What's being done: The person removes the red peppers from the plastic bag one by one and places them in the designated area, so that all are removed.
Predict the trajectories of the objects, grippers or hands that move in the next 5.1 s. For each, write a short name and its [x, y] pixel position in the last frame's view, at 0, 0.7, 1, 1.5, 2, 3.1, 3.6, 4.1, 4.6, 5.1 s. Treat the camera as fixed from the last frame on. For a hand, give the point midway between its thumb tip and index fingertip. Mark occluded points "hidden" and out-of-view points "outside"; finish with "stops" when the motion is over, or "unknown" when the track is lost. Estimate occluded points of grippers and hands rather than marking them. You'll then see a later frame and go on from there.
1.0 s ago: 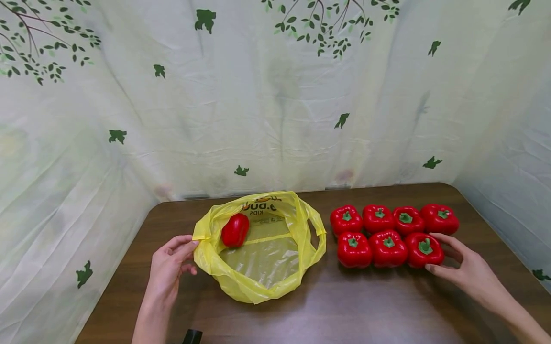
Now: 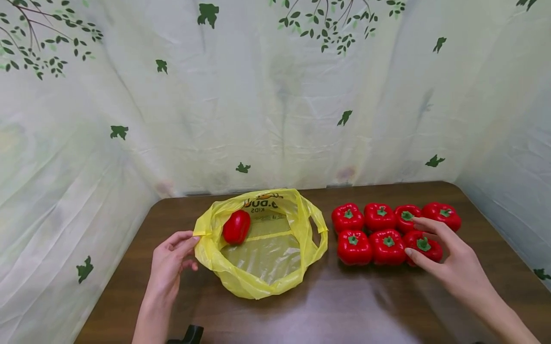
red bell pepper: [237, 226] [237, 226] [237, 226] [237, 226] [237, 226] [233, 237] [233, 241] [240, 242] [254, 240] [262, 231]
right hand: [400, 236] [328, 236] [306, 236] [273, 228] [247, 222] [228, 230] [232, 238] [239, 239] [251, 237] [257, 230]

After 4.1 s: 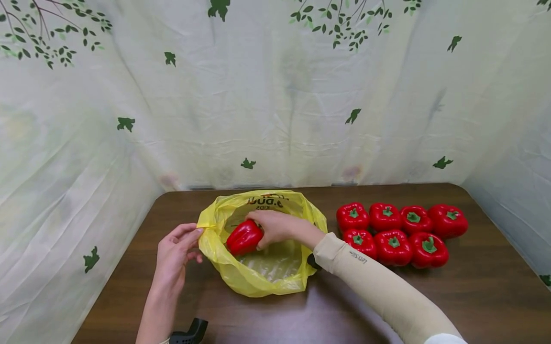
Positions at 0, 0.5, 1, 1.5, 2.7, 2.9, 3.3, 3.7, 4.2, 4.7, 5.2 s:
red bell pepper: [244, 238] [259, 236] [267, 227] [280, 228] [312, 226] [320, 228] [340, 227] [364, 229] [400, 233] [435, 239] [464, 244]
right hand: [243, 235] [256, 233] [262, 227] [271, 226] [303, 223] [310, 224] [331, 225] [357, 226] [394, 231] [428, 237] [459, 242]

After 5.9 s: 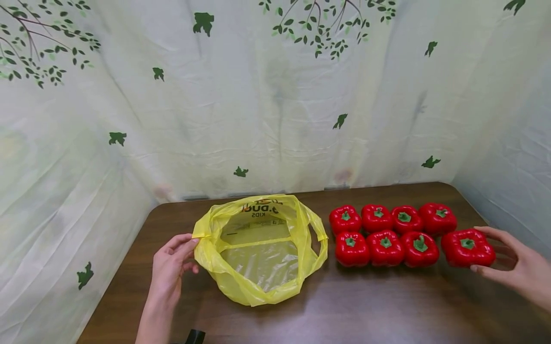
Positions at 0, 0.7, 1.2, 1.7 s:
red bell pepper: [467, 248] [456, 247] stops
right hand: [462, 244] [451, 245] [448, 243] unknown

